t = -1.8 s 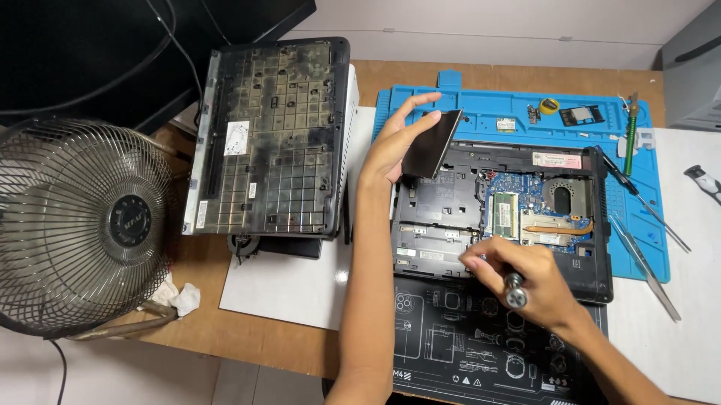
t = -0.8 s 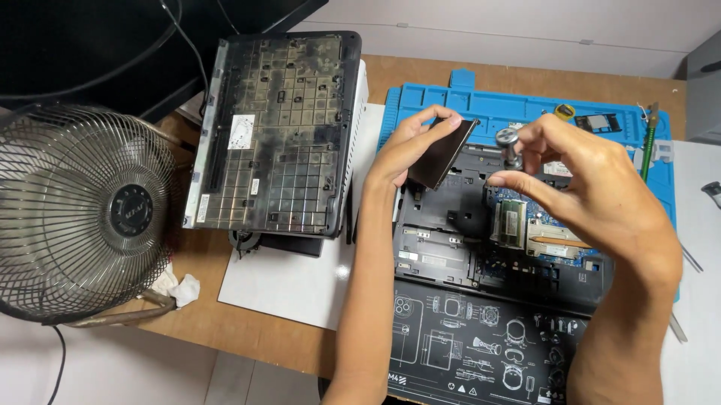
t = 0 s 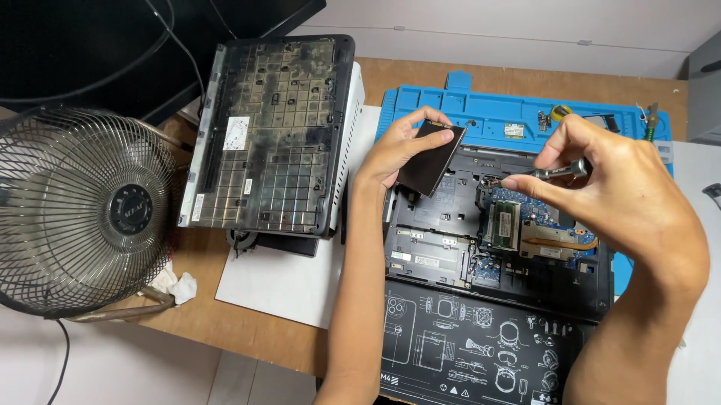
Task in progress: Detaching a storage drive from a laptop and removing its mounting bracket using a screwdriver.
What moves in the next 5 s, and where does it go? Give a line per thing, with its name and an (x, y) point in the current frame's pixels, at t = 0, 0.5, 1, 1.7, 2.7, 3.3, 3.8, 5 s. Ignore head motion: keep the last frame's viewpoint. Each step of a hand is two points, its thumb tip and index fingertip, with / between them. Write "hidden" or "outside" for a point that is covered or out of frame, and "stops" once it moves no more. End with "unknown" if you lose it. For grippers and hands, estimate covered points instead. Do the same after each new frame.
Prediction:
black storage drive with metal bracket: (430, 158) (432, 159) (420, 142) (429, 166) stops
precision screwdriver with silver cap: (549, 173) (535, 169) (527, 170) (523, 165) (517, 163) stops
left hand: (451, 135)/(446, 130) (452, 139)/(445, 127) (429, 118)/(425, 108) (453, 145)/(462, 139) (452, 151)/(462, 155) (453, 151)/(471, 151) (453, 151)/(470, 152) (453, 151)/(461, 158)
right hand: (509, 185)/(553, 179) (513, 177)/(506, 161) (510, 177)/(513, 168) (510, 173)/(509, 164) (501, 173)/(502, 162) stops

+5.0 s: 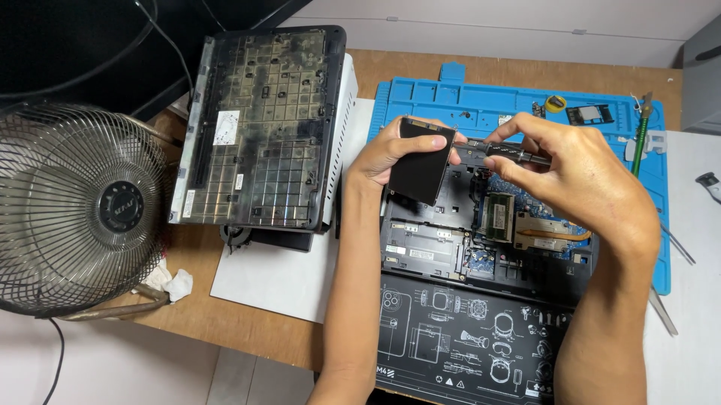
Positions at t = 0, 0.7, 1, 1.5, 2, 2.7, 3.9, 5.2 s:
precision screwdriver with silver cap: (509, 153) (508, 151) (506, 150) (503, 150) (507, 148) (505, 149) (502, 155) (491, 149)
right hand: (492, 164)/(494, 152) (490, 162)/(490, 147) (488, 162)/(488, 147) (484, 162)/(485, 146) (488, 160)/(490, 146) (486, 162)/(487, 146) (474, 171)/(503, 144) (482, 141)/(517, 181)

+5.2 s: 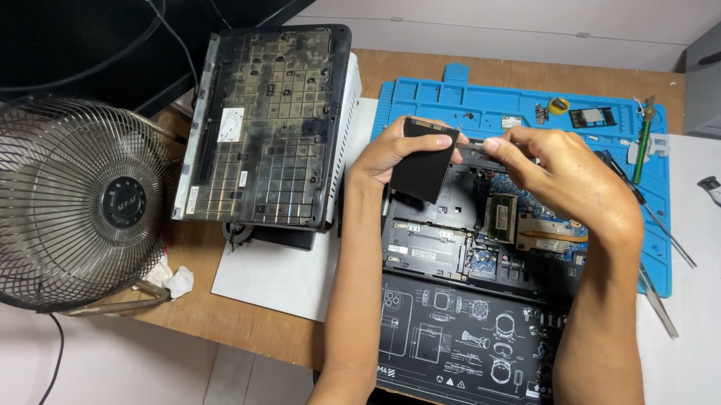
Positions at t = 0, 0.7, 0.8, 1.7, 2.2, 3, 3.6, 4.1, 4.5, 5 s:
black storage drive with metal bracket: (424, 160) (424, 160) (424, 160) (424, 156) (439, 153) (436, 163) stops
precision screwdriver with silver cap: (496, 150) (502, 154) (502, 152) (514, 152) (520, 146) (518, 148) (497, 140) (486, 146) stops
left hand: (450, 140)/(464, 143) (450, 141)/(465, 142) (449, 140)/(465, 142) (446, 133)/(467, 129) (454, 136)/(453, 110) (461, 132)/(467, 140) (462, 136)/(466, 142) (460, 140)/(468, 144) (460, 142)/(471, 141) (463, 143)/(471, 136)
right hand: (487, 141)/(522, 182) (480, 153)/(487, 165) (483, 151)/(493, 171) (488, 152)/(498, 162) (504, 144)/(505, 149) (495, 150)/(496, 152) (499, 130)/(506, 168) (489, 133)/(521, 173) (486, 134)/(510, 178) (486, 133)/(496, 176)

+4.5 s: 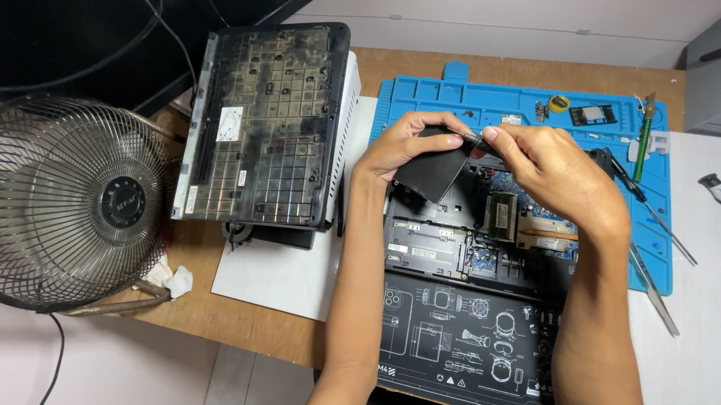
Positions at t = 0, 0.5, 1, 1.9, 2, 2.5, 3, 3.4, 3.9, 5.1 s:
black storage drive with metal bracket: (434, 165) (436, 163) (432, 143) (427, 100) (439, 108) (449, 117) (435, 135) (427, 139) (428, 147) (427, 152)
precision screwdriver with silver cap: (484, 144) (485, 143) (494, 137) (507, 129) (509, 128) (512, 122) (508, 128) (522, 138) (524, 138) (507, 144)
left hand: (460, 139)/(471, 138) (463, 140)/(471, 134) (450, 116)/(459, 89) (433, 116)/(406, 63) (443, 122)/(424, 66) (436, 105)/(426, 90) (447, 117)/(448, 106) (442, 113)/(447, 114) (448, 120)/(461, 121) (451, 130)/(457, 130)
right hand: (486, 131)/(511, 176) (486, 130)/(497, 173) (496, 124)/(518, 164) (511, 117)/(500, 149) (515, 114)/(500, 148) (522, 112)/(518, 149) (505, 121)/(508, 150) (498, 134)/(507, 146) (497, 139)/(504, 141) (503, 124)/(498, 173)

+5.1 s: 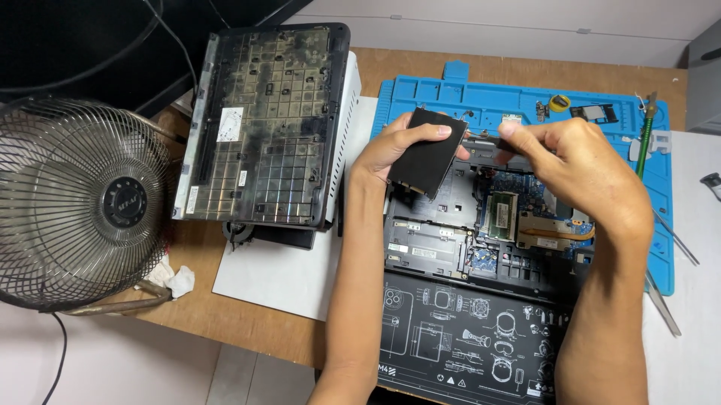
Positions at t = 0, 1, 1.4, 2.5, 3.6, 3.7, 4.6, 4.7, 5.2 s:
precision screwdriver with silver cap: (507, 144) (509, 148) (515, 146) (513, 146) (521, 140) (520, 140) (499, 131) (496, 131) (484, 139)
left hand: (450, 130)/(457, 130) (452, 132)/(464, 133) (451, 131)/(454, 128) (449, 131)/(440, 119) (459, 131)/(468, 120) (460, 133)/(471, 122) (462, 132)/(468, 131) (463, 135)/(466, 132) (462, 137)/(460, 134)
right hand: (503, 124)/(498, 173) (503, 129)/(542, 172) (498, 135)/(508, 159) (492, 142)/(501, 158) (503, 148)/(512, 137) (502, 151)/(511, 141) (501, 125)/(504, 154) (501, 123)/(497, 153) (490, 127)/(510, 169)

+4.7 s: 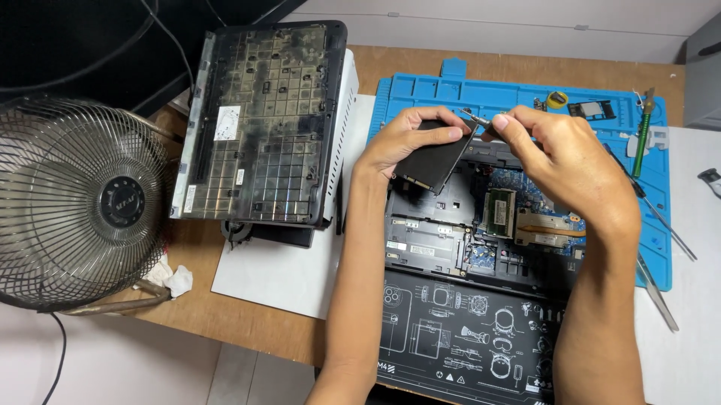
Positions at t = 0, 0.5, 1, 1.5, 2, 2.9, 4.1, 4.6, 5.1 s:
black storage drive with metal bracket: (434, 155) (431, 156) (429, 137) (428, 109) (427, 107) (433, 110) stops
precision screwdriver with silver cap: (493, 128) (482, 136) (486, 133) (499, 134) (502, 138) (502, 146) (497, 150) stops
left hand: (460, 132)/(464, 129) (459, 134)/(458, 131) (445, 107)/(456, 105) (434, 106)/(412, 57) (424, 93)/(410, 93) (437, 103)/(441, 95) stops
right hand: (499, 120)/(495, 150) (488, 124)/(507, 166) (487, 127)/(509, 160) (491, 131)/(504, 151) (489, 139)/(500, 153) (476, 151)/(492, 156) (470, 154)/(486, 158) stops

